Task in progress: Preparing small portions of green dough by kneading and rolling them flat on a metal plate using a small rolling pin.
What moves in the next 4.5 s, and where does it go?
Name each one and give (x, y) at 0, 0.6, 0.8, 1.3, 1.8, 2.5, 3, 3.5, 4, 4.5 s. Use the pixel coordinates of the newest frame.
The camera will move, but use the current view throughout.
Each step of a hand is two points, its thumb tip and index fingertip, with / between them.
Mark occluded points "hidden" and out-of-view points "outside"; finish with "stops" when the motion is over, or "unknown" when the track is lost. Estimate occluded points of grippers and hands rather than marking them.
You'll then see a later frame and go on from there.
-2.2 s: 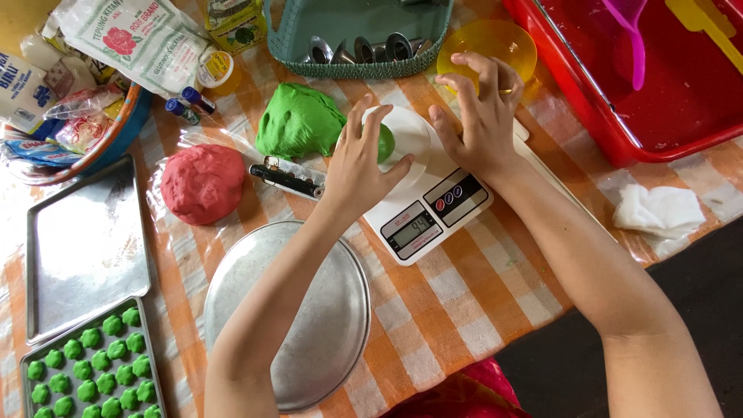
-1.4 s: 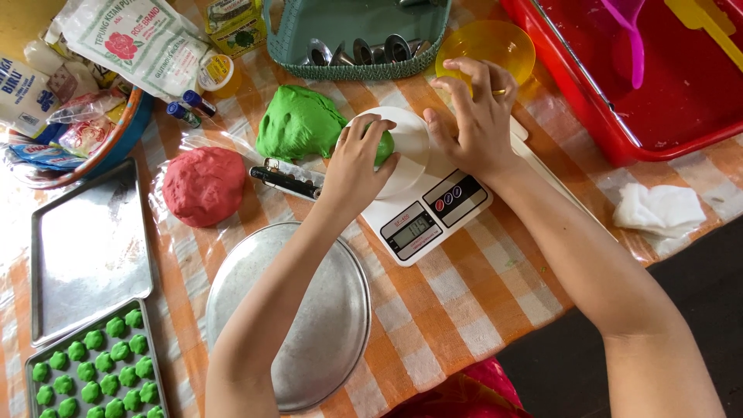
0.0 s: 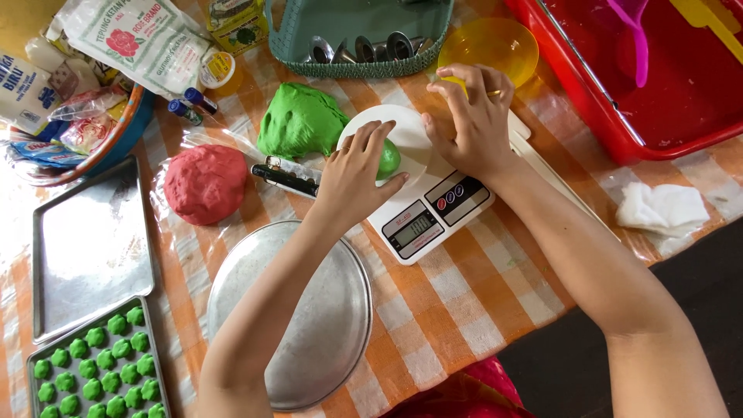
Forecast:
small green dough portion: (381, 159) (355, 190) (309, 262) (257, 313) (277, 306) (281, 321) (273, 310) (270, 309) (267, 313) (278, 310)
left hand: (406, 176)/(392, 125) (375, 205)/(369, 170) (332, 269)/(321, 244) (279, 335)/(258, 310) (289, 316)/(267, 291) (300, 335)/(270, 308) (287, 324)/(268, 307) (274, 323)/(278, 321) (272, 324)/(269, 325) (287, 326)/(272, 291)
right hand: (427, 112)/(433, 90) (398, 127)/(406, 101) (382, 141)/(388, 120) (348, 299)/(329, 288) (300, 334)/(263, 292) (308, 327)/(280, 305) (300, 317)/(279, 296) (296, 319)/(286, 317) (292, 319)/(277, 320) (300, 321)/(260, 281)

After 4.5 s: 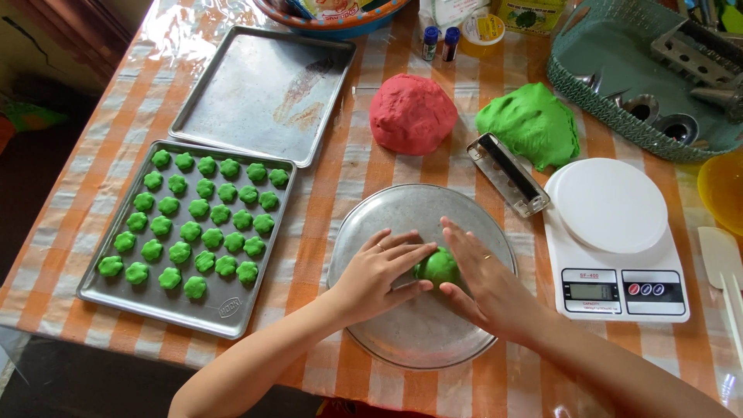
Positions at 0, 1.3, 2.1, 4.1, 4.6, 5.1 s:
left hand: (430, 286)/(435, 247) (435, 295)/(433, 257) (437, 305)/(447, 257) (429, 295)/(449, 269) (432, 295)/(452, 268) (427, 291)/(459, 303)
right hand: (442, 289)/(444, 234) (438, 292)/(425, 280) (475, 243)/(468, 211) unknown

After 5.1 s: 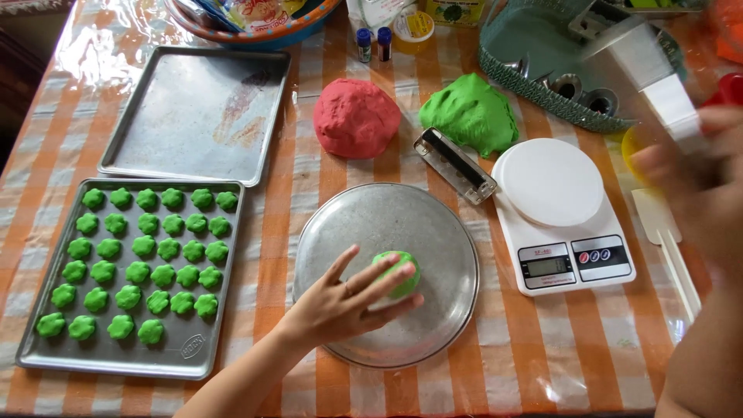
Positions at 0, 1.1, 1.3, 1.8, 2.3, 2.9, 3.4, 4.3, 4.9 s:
steel rolling pin: (664, 116) (401, 267) (396, 267) (392, 283) (390, 263) (389, 236) (388, 236) (389, 247) (387, 230)
metal cookie mold with black handle: (455, 166) (455, 166) (455, 166) (455, 166) (455, 166) (445, 160) stops
left hand: (392, 292)/(422, 299) (366, 275)/(341, 262) (359, 281)/(336, 269) (357, 300)/(337, 284) (350, 247)/(345, 224) (330, 202)/(335, 197) (349, 213)/(334, 198) (362, 247)/(345, 204) (339, 212)/(342, 190)
right hand: (641, 156)/(688, 124) (443, 285)/(470, 259) (433, 285)/(465, 259) (419, 300)/(456, 277) (413, 259)/(414, 230) (418, 197)/(435, 210) (415, 209)/(430, 205) (415, 260)/(419, 208) (412, 207)/(417, 199)

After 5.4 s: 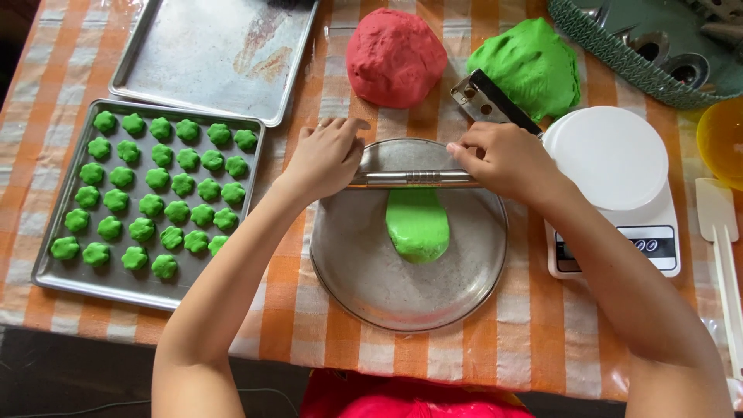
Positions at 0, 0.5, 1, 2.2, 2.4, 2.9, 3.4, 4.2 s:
small green dough portion: (417, 223) (417, 225) (417, 236) (414, 231) (415, 227) (416, 227) (417, 227) (418, 243)
steel rolling pin: (418, 179) (418, 197) (417, 222) (425, 217) (425, 216) (425, 216) (424, 218) (421, 241)
left hand: (357, 145)/(368, 128) (369, 194)/(365, 166) (351, 223)/(361, 215) (372, 222)/(383, 205) (373, 222)/(385, 205) (373, 221)/(384, 206) (374, 221)/(386, 212) (372, 276)/(365, 219)
right hand: (451, 149)/(460, 160) (460, 211)/(486, 208) (478, 239)/(472, 212) (422, 236)/(418, 204) (419, 228)/(422, 187) (423, 236)/(419, 196) (413, 252)/(406, 199) (467, 254)/(470, 224)

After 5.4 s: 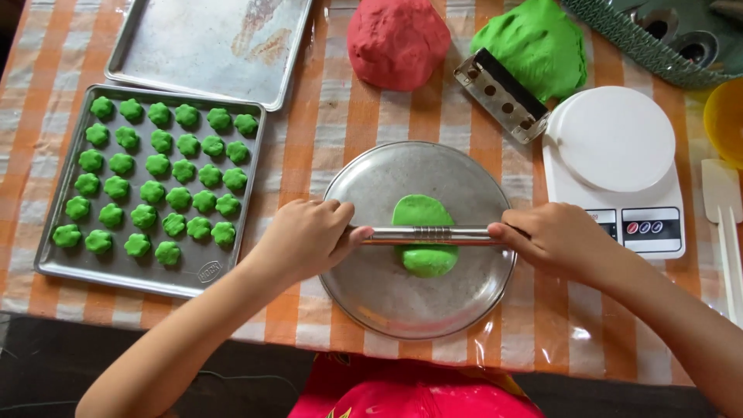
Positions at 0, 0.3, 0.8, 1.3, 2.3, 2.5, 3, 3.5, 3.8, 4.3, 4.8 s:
small green dough portion: (424, 236) (424, 239) (422, 234) (422, 234) (425, 245) (426, 248) (425, 263) stops
steel rolling pin: (427, 236) (429, 240) (431, 237) (436, 259) (433, 287) (433, 294) (437, 303) (434, 272) (434, 280) (433, 282) (434, 270)
left hand: (366, 233)/(339, 227) (376, 252)/(342, 234) (347, 225)/(337, 224) (381, 270)/(331, 262) (385, 305)/(343, 294) (376, 304)/(350, 292) (374, 303)/(345, 300) (376, 275)/(347, 273) (379, 291)/(356, 273) (374, 301)/(361, 267) (379, 268)/(347, 259)
right hand: (490, 229)/(521, 245) (488, 244)/(513, 245) (508, 263)/(545, 227) (517, 270)/(541, 254) (509, 290)/(523, 282) (504, 308)/(519, 283) (512, 318)/(533, 296) (500, 278)/(526, 269) (494, 293)/(518, 266) (484, 316)/(516, 270) (490, 274)/(529, 275)

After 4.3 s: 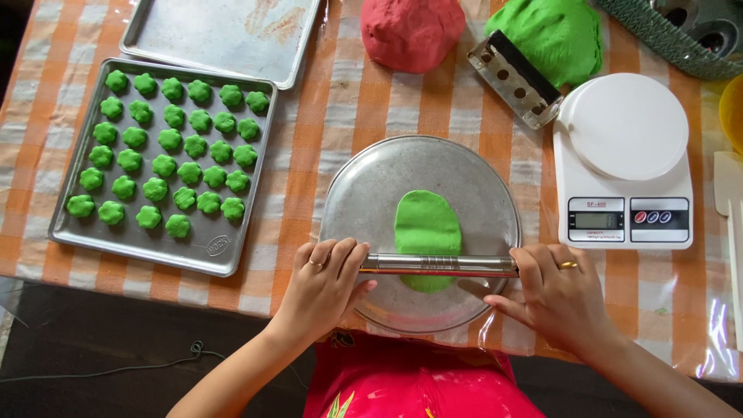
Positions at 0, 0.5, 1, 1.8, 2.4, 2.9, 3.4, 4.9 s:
steel rolling pin: (435, 265) (437, 252) (435, 242) (431, 213) (434, 232) (430, 231) (432, 239) (434, 241)
left hand: (376, 280)/(364, 246) (383, 247)/(351, 238) (375, 219)/(356, 205) (375, 174)/(366, 165) (394, 268)/(390, 210) (367, 219)/(352, 227) (340, 240)/(360, 223) (389, 251)/(350, 240)
right hand: (484, 300)/(519, 256) (492, 259)/(532, 262) (491, 233)/(493, 206) (487, 178)/(503, 181) (472, 272)/(479, 216) (487, 233)/(513, 236) (493, 258)/(494, 225) (489, 253)/(515, 248)

